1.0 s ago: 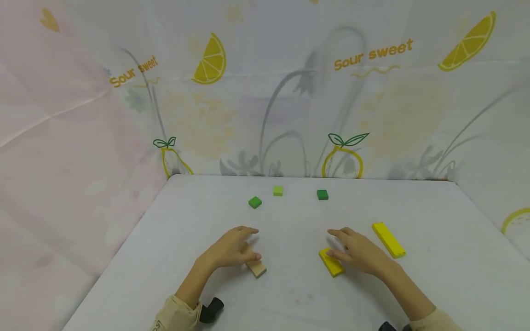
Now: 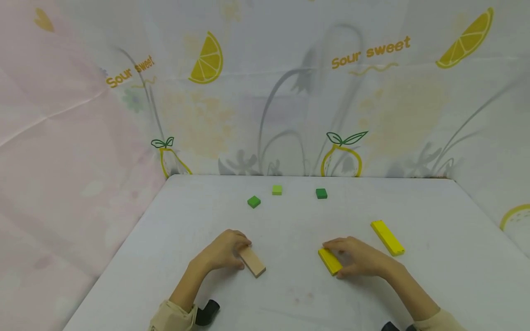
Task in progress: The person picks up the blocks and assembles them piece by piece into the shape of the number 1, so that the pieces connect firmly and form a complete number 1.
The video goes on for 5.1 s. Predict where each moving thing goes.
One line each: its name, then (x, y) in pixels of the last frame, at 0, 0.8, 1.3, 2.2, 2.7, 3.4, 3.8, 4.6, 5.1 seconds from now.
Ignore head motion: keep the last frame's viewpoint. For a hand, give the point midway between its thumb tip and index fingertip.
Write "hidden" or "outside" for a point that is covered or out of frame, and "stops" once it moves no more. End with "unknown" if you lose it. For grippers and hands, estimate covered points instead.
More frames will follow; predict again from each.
natural wooden rectangular block: (252, 260) (253, 261) (258, 261) (268, 264) (276, 267) (286, 268) (292, 270) (302, 271) (306, 272)
shorter yellow rectangular block: (330, 260) (330, 260) (331, 258) (331, 255) (327, 252) (322, 249) (318, 247) (313, 248) (311, 249)
left hand: (241, 258) (240, 259) (243, 260) (254, 265) (263, 267) (273, 269) (278, 270) (288, 273) (292, 274)
right hand: (325, 262) (324, 262) (325, 261) (324, 257) (321, 254) (315, 251) (312, 251) (307, 252) (305, 252)

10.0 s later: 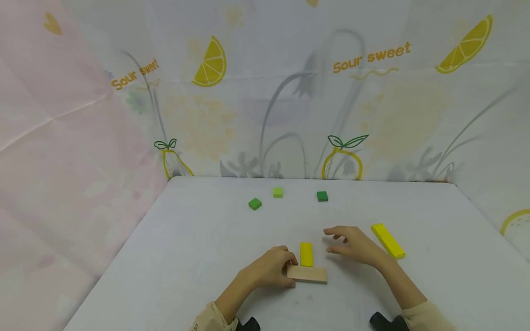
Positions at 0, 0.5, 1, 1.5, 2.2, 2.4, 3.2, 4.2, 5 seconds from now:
longer yellow rectangular block: (388, 241) (388, 241) (388, 241) (388, 241) (387, 241) (387, 241) (388, 241) (387, 239) (366, 231)
right hand: (320, 242) (343, 234) (369, 233) (379, 239) (379, 241) (381, 242) (382, 243) (382, 242) (362, 232)

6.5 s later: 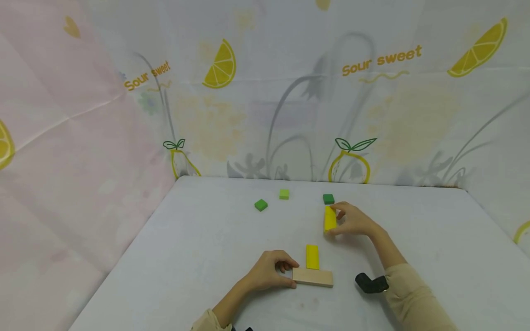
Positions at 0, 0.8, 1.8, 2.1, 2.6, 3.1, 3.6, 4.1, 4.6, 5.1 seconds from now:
longer yellow rectangular block: (330, 221) (318, 217) (312, 222) (311, 225) (311, 227) stops
right hand: (325, 220) (312, 217) (306, 220) (306, 223) (305, 225) (304, 227) (305, 229) (305, 230) (303, 229) (301, 229)

